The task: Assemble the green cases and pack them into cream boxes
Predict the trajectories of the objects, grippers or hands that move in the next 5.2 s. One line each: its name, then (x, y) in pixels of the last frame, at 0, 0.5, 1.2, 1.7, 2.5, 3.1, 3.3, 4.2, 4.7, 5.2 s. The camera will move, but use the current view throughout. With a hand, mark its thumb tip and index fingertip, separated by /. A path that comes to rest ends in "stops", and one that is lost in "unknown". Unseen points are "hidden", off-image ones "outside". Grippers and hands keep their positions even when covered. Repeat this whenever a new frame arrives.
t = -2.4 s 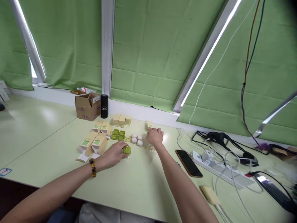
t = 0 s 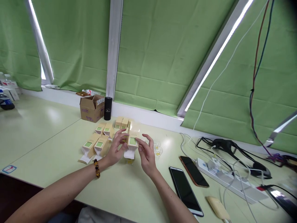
cream box with green label: (133, 139) (133, 150) (136, 156) (137, 143) (135, 143) (136, 142) (135, 142) (135, 143) (133, 144) (133, 144)
left hand: (127, 143)/(129, 136) (130, 153)/(130, 140) (129, 159)/(128, 158) (130, 150)/(130, 143) (131, 149)/(133, 140) (131, 148)/(133, 141) (132, 149)/(134, 141) (132, 150)/(132, 139) (131, 147)/(130, 139) (131, 146)/(130, 140)
right hand: (141, 147)/(136, 140) (140, 155)/(143, 146) (141, 160)/(138, 156) (139, 154)/(142, 146) (138, 152)/(139, 143) (138, 150)/(138, 143) (138, 150)/(138, 142) (139, 151)/(139, 142) (136, 154)/(137, 143) (135, 154)/(136, 143)

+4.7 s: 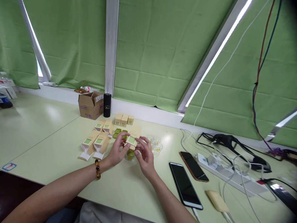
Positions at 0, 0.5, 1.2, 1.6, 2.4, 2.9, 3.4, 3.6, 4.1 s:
cream box with green label: (133, 140) (132, 141) (134, 140) (134, 140) (134, 130) (129, 133) (126, 133) (127, 134) (131, 147)
assembled green case with gold ring: (130, 155) (130, 155) (130, 155) (130, 155) (130, 155) (130, 155) (131, 153) (131, 153) (140, 146)
left hand: (131, 143)/(130, 136) (130, 143)/(129, 136) (132, 146)/(131, 137) (131, 146)/(131, 138) (130, 145)/(130, 133) (127, 136)/(127, 132) (126, 136)/(122, 130) (127, 138)/(123, 131) (129, 151)/(130, 143)
right hand: (136, 150)/(136, 139) (135, 150)/(136, 140) (137, 148)/(137, 139) (138, 148)/(137, 140) (136, 151)/(136, 139) (129, 162)/(123, 154) (134, 156)/(133, 146) (133, 159)/(131, 148) (139, 149)/(144, 141)

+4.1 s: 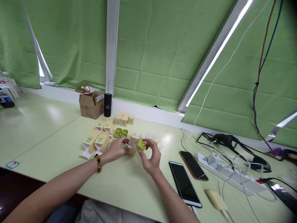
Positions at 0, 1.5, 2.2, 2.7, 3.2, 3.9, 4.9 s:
assembled green case with gold ring: (140, 145) (140, 142) (134, 148) (133, 150) (133, 150) (133, 150) hidden
left hand: (129, 150)/(131, 142) (126, 147)/(133, 137) (127, 147)/(133, 137) (127, 148)/(134, 137) (127, 146)/(133, 137) (132, 145)/(129, 138) (131, 146)/(132, 140)
right hand: (140, 149)/(144, 141) (140, 146)/(144, 139) (138, 147)/(137, 148) (136, 147)/(135, 148) (142, 143)/(141, 143) (137, 146)/(140, 141) (136, 147)/(138, 141)

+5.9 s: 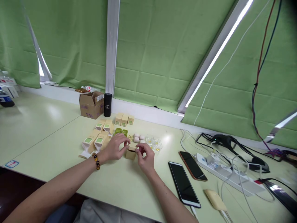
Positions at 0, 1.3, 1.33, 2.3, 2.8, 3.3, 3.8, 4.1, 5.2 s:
cream box with green label: (132, 151) (131, 152) (131, 152) (132, 151) (133, 150) (134, 149) (134, 126) (132, 124) (131, 121)
left hand: (127, 146)/(129, 145) (124, 151)/(127, 153) (124, 151)/(127, 154) (122, 144)/(127, 144) (126, 143)/(128, 144) (133, 155)/(138, 144) (132, 127)/(137, 121) (130, 123)/(135, 119) (136, 131)/(135, 126)
right hand: (138, 149)/(136, 148) (136, 154)/(135, 156) (136, 154)/(135, 156) (141, 153)/(142, 146) (142, 150)/(141, 145) (140, 153)/(137, 148) stops

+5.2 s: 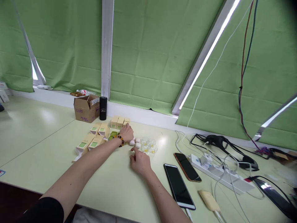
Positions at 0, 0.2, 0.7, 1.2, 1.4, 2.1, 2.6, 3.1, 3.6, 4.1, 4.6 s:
green case shell: (119, 140) (119, 140) (119, 140) (119, 140) (120, 140) (128, 145) (132, 148) (132, 147) (129, 149) (124, 140) (118, 135)
left hand: (132, 134)/(131, 129) (132, 133)/(131, 128) (131, 127)/(131, 124) (115, 136)/(116, 137) (115, 143)/(117, 143) (118, 150)/(121, 154) (125, 152)/(128, 152) (128, 146)/(127, 148) (123, 149)/(133, 145) (125, 145)/(125, 134) (116, 135)/(118, 136)
right hand: (133, 156)/(132, 151) (133, 156)/(132, 151) (133, 157)/(131, 151) (133, 157)/(131, 152) (133, 157)/(132, 152) (133, 152)/(133, 144) (130, 153)/(134, 143) (131, 152)/(135, 144) (130, 152)/(131, 145) (134, 150)/(132, 149) (127, 144)/(125, 144)

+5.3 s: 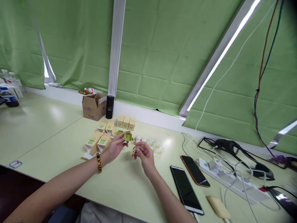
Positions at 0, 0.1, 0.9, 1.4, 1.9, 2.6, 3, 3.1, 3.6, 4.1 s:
green case shell: (128, 137) (129, 139) (133, 143) (135, 147) stops
small gold ring fitting: (134, 150) (140, 149) (139, 145) (136, 147) hidden hidden hidden (132, 145) stops
left hand: (126, 138)/(129, 133) (127, 139)/(131, 133) (131, 143)/(135, 138) (134, 148)/(138, 142) (135, 149)/(139, 143) (135, 149)/(138, 142) (136, 149)/(134, 139) (137, 151)/(135, 140) (132, 144)/(131, 146) (132, 144)/(131, 146)
right hand: (136, 147)/(136, 147) (139, 145)/(140, 146) (140, 146)/(140, 142) (140, 148)/(137, 147) (139, 149)/(136, 148) (138, 151)/(135, 148) (136, 151)/(139, 140) (136, 151)/(138, 142) stops

